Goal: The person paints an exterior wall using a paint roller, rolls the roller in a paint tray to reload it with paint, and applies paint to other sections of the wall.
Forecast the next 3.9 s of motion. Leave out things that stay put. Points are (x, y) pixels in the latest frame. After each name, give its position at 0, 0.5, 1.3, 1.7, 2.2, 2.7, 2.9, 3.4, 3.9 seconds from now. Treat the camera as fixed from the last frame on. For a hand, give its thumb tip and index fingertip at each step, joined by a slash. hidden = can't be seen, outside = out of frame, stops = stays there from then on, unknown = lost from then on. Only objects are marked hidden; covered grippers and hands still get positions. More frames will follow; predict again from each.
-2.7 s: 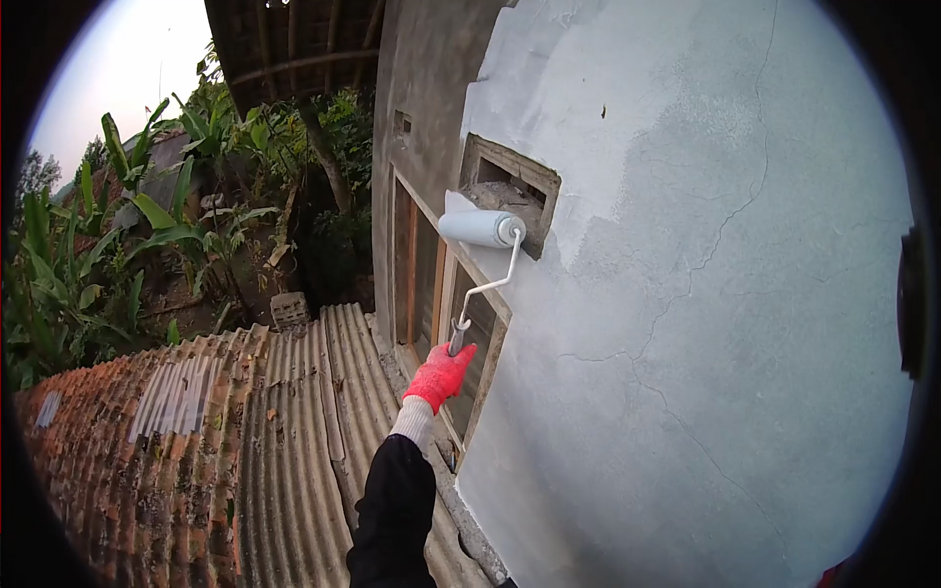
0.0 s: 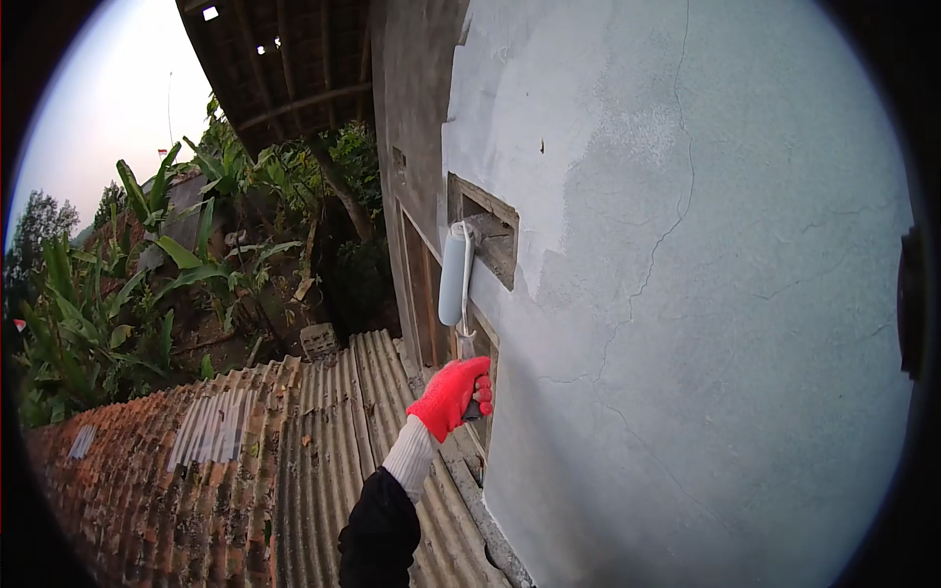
paint roller: (457, 287) (489, 355) (456, 296) (475, 328) (488, 369) (458, 309) (443, 278) (436, 262) (462, 338)
left hand: (493, 374)/(481, 387) (510, 455)/(495, 469) (474, 355)/(463, 365) (480, 398)/(472, 409) (507, 452)/(498, 464) (483, 368)/(473, 379) (469, 327)/(458, 334) (467, 297)/(460, 302) (497, 436)/(489, 444)

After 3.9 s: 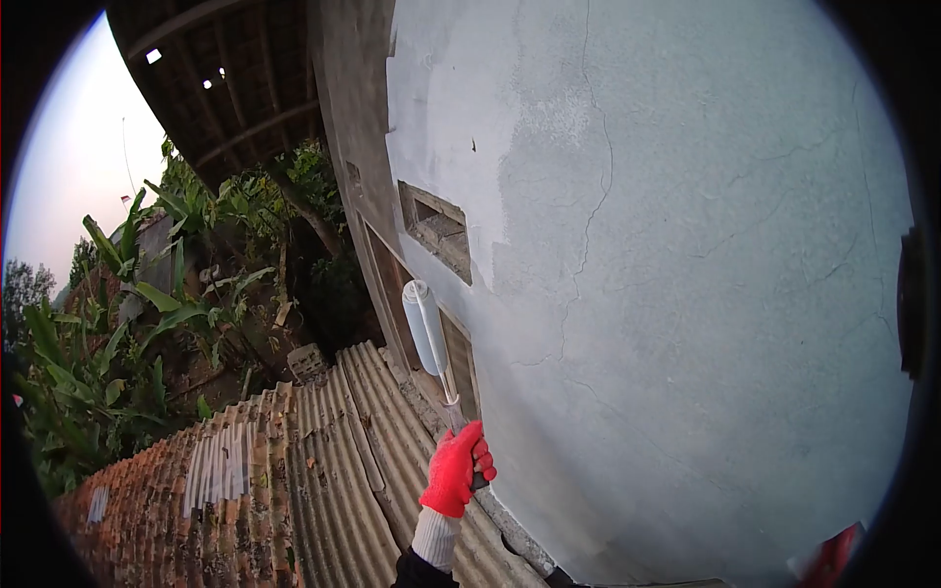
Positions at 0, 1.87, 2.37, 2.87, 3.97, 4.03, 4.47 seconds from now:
paint roller: (429, 338) hidden (489, 294) (483, 275) (736, 383) (737, 407) (672, 571)

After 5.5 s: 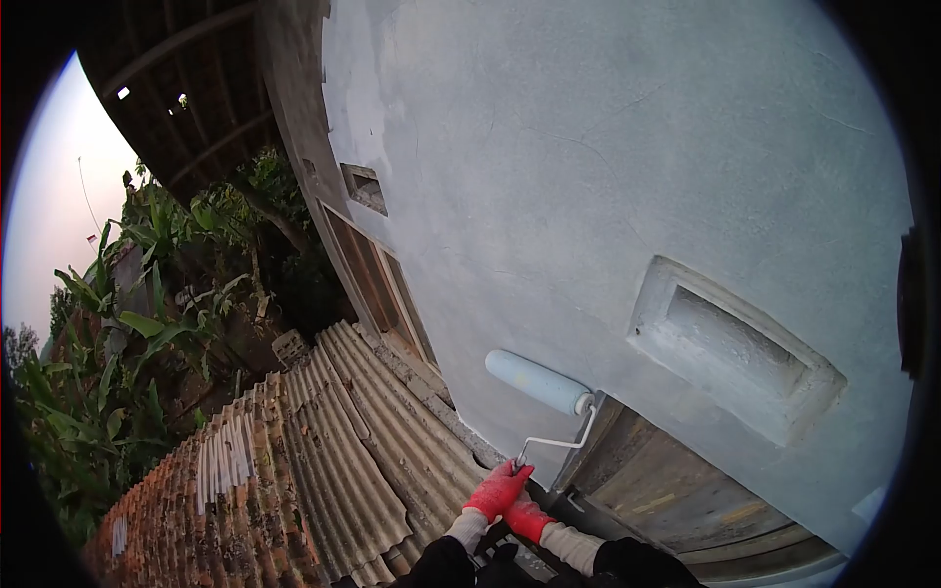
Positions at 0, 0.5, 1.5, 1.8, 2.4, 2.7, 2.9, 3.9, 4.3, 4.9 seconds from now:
paint roller: (543, 394) (545, 332) (547, 378) (554, 313) (577, 163) (588, 90) (587, 45) hidden hidden hidden
left hand: (531, 467)/(525, 469) (521, 419)/(509, 416) (540, 456)/(530, 453) (542, 413)/(529, 410) (566, 329)/(539, 324) (584, 301)/(554, 301) (596, 265)/(564, 268) unknown
right hand: (504, 511)/(492, 498) (484, 467)/(473, 451) (502, 501)/(490, 483) (489, 456)/(485, 432) (485, 385)/(496, 337) (519, 344)/(544, 284) (534, 339)/(556, 268) (673, 441)/(651, 405) unknown

